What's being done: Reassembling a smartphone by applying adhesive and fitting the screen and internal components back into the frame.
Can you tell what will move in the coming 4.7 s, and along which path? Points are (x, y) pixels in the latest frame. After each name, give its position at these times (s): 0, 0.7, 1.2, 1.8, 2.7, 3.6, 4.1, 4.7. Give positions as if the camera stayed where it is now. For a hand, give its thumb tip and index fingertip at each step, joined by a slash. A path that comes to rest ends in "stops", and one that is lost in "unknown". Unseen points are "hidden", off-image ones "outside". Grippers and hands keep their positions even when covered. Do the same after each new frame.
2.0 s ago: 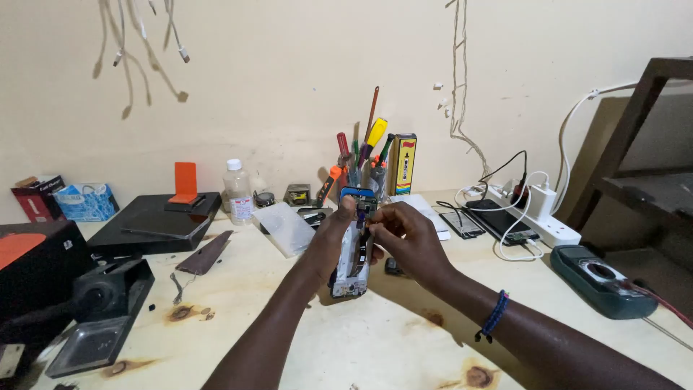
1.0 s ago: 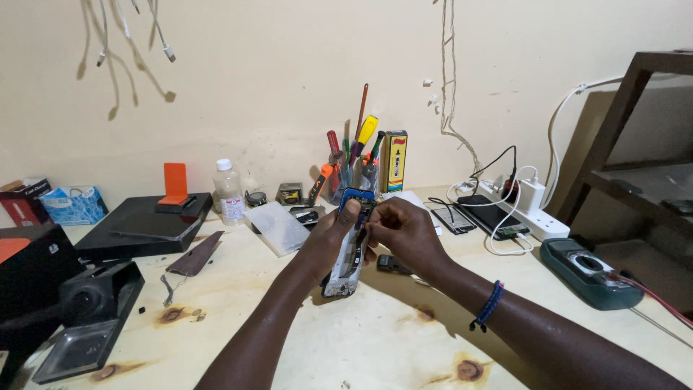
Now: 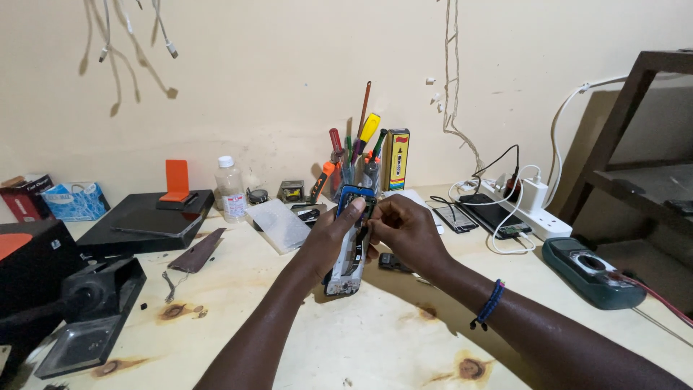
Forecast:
silver phone midframe with black rim: (350, 250) (350, 251) (348, 251) (329, 230) (325, 226) (332, 203) (323, 206) (318, 212)
blue-backed phone screen: (345, 203) (347, 203) (344, 204) (308, 197) (315, 245) (278, 231) (265, 228) (232, 226)
small phone motherboard: (366, 209) (366, 211) (365, 211) (317, 200) (319, 201) (325, 183) (315, 185) (308, 192)
left hand: (377, 205)/(382, 222) (382, 204)/(384, 224) (375, 202)/(382, 217) (296, 184)/(342, 200) (285, 180)/(324, 194) (237, 196)/(279, 208) (220, 205)/(261, 210) (185, 208)/(232, 205)
right hand: (370, 228)/(370, 223) (367, 233)/(365, 230) (371, 230)/(370, 227) (379, 211)/(371, 200) (329, 272)/(351, 229) (333, 254)/(363, 210) (331, 262)/(354, 215) (329, 268)/(350, 228)

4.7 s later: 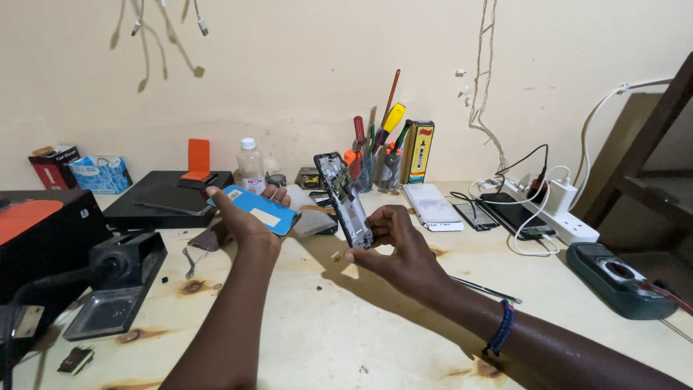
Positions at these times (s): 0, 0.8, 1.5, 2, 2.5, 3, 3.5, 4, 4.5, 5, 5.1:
silver phone midframe with black rim: (343, 200) (345, 259) (350, 263) stops
blue-backed phone screen: (256, 209) (245, 196) (367, 251) (388, 217) (386, 208) (368, 225) (366, 233) (361, 225) (354, 221) stops
bubble wrap sleeve: (306, 213) (306, 213) (306, 213) (301, 210) (303, 187) (297, 182) (279, 198) (286, 186) (279, 192) (267, 192) (268, 193)
small phone motherboard: (335, 180) (335, 246) stops
left hand: (212, 188)/(255, 189) (191, 185)/(244, 173) (357, 187)/(406, 251) (284, 200)/(264, 217) (297, 196)/(292, 199) (283, 193)/(298, 176) (278, 172)/(307, 185) (290, 171)/(324, 180) (254, 180)/(305, 180) (240, 182)/(293, 179) (242, 182)/(294, 179)
right hand: (353, 257)/(376, 219) (362, 290)/(373, 258) (393, 216)/(385, 222) (421, 200)/(416, 201) (418, 209)/(418, 201) (401, 230)/(399, 215) (399, 238)/(397, 219) (390, 232)/(393, 220) stops

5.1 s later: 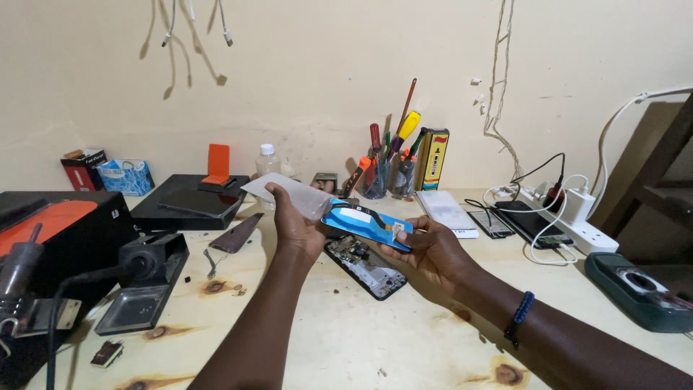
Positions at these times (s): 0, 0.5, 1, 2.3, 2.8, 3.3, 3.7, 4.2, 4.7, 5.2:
blue-backed phone screen: (366, 224) (367, 226) (366, 226) (370, 201) (420, 195) (437, 206) (436, 201) (443, 203) (444, 203) (449, 198)
bubble wrap sleeve: (289, 195) (290, 193) (310, 191) (372, 198) (421, 193) (437, 204) (437, 199) (444, 200) (445, 200) (449, 195)
flat white packet: (447, 213) (447, 213) (447, 213) (447, 213) (447, 213) hidden hidden hidden hidden (458, 193)
left hand: (261, 185)/(310, 182) (268, 184)/(311, 175) (290, 183)/(338, 182) (359, 189)/(375, 203) (367, 199)/(368, 206) (351, 200)/(361, 207) (349, 201)/(357, 207) stops
right hand: (399, 235)/(404, 222) (395, 239)/(405, 224) (387, 242)/(399, 225) (394, 230)/(404, 211) (447, 197)/(443, 194) (435, 215)/(459, 217) (427, 218)/(448, 207) (435, 216)/(454, 210) (437, 220)/(456, 213) (443, 215)/(466, 201)

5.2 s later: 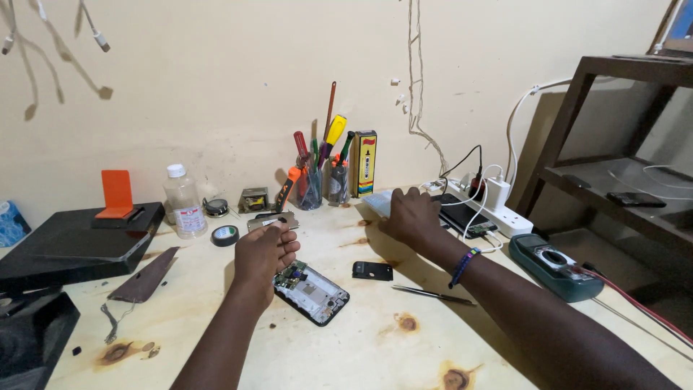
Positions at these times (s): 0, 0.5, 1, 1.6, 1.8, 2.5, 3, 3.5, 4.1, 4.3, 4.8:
blue-backed phone screen: (383, 203) (409, 173) (407, 193) (406, 197) (402, 194) (352, 166) (74, 211) (66, 232) (82, 236) stops
bubble wrap sleeve: (382, 202) (408, 172) (406, 192) (405, 196) (401, 193) (350, 165) (70, 211) (64, 233) (82, 236) stops
flat white packet: (383, 210) (407, 179) (405, 198) (404, 203) (400, 199) (348, 175) (69, 226) (69, 242) (109, 245) stops
left hand: (277, 226)/(287, 228) (273, 223)/(283, 226) (273, 225)/(283, 227) (275, 225)/(284, 227) (273, 226)/(282, 227) (265, 235)/(267, 257) (272, 252)/(276, 255) (286, 254)/(273, 254) (271, 250)/(277, 256) (263, 242)/(269, 250) (262, 263)/(266, 259)
right hand: (379, 221)/(400, 203) (405, 182)/(427, 172) (403, 206)/(422, 193) (402, 215)/(420, 196) (402, 208)/(413, 189) (375, 188)/(368, 161) (120, 231)/(85, 194) (101, 249)/(80, 226) (146, 225)/(137, 208) (248, 209)/(237, 199) (301, 320)/(318, 277)

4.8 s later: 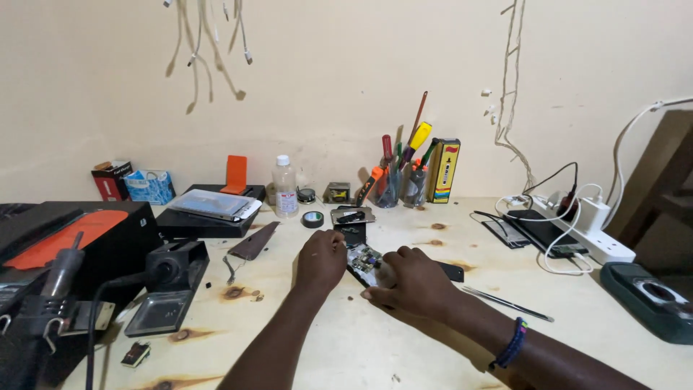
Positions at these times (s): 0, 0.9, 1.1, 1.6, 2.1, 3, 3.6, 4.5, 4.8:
silver phone midframe with black rim: (368, 269) (380, 286) (379, 287) (379, 287) (379, 287) (365, 277) (379, 252) (360, 263) (374, 276)
small phone motherboard: (365, 259) (377, 264) (376, 261) (367, 265) (362, 226) (346, 229) stops
left hand: (339, 243)/(341, 240) (371, 270)/(365, 252) (369, 269)/(364, 249) (360, 268)/(361, 246) (306, 239)/(316, 233) (320, 238)/(327, 236) (367, 223)/(375, 228) (319, 191)/(379, 218) (346, 196)/(403, 230)
right hand: (367, 295)/(385, 263) (398, 269)/(399, 260) (398, 265)/(389, 255) (386, 262)/(369, 254) (379, 223)/(378, 218) (359, 301)/(384, 271) (396, 272)/(394, 247) (416, 233)/(414, 229) (413, 228)/(407, 231)

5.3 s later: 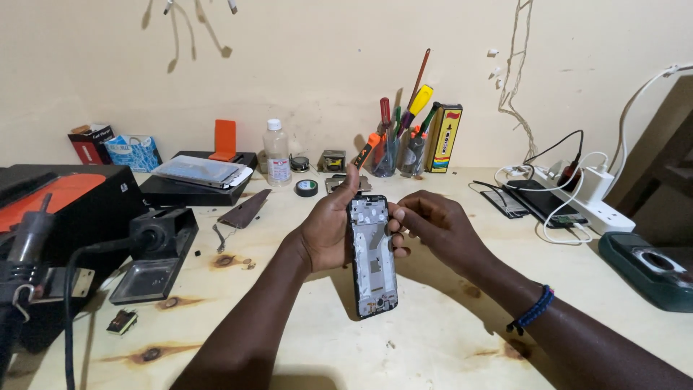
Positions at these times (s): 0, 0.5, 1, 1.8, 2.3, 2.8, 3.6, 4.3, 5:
silver phone midframe with black rim: (374, 257) (377, 258) (385, 259) (374, 248) (370, 237) (368, 249) (375, 265) stops
left hand: (352, 163)/(401, 212) (364, 161)/(398, 216) (385, 163)/(397, 217) (371, 143)/(369, 194) (331, 153)/(395, 187) (320, 187)/(361, 211) (333, 185)/(374, 216) (336, 183)/(375, 217) (338, 180)/(398, 205)
right hand: (396, 211)/(391, 213) (395, 213)/(390, 211) (397, 214)/(390, 215) (378, 220)/(373, 233) (383, 218)/(377, 217) (378, 224)/(374, 224) (317, 165)/(317, 166) (335, 162)/(338, 166) (417, 201)/(398, 195)

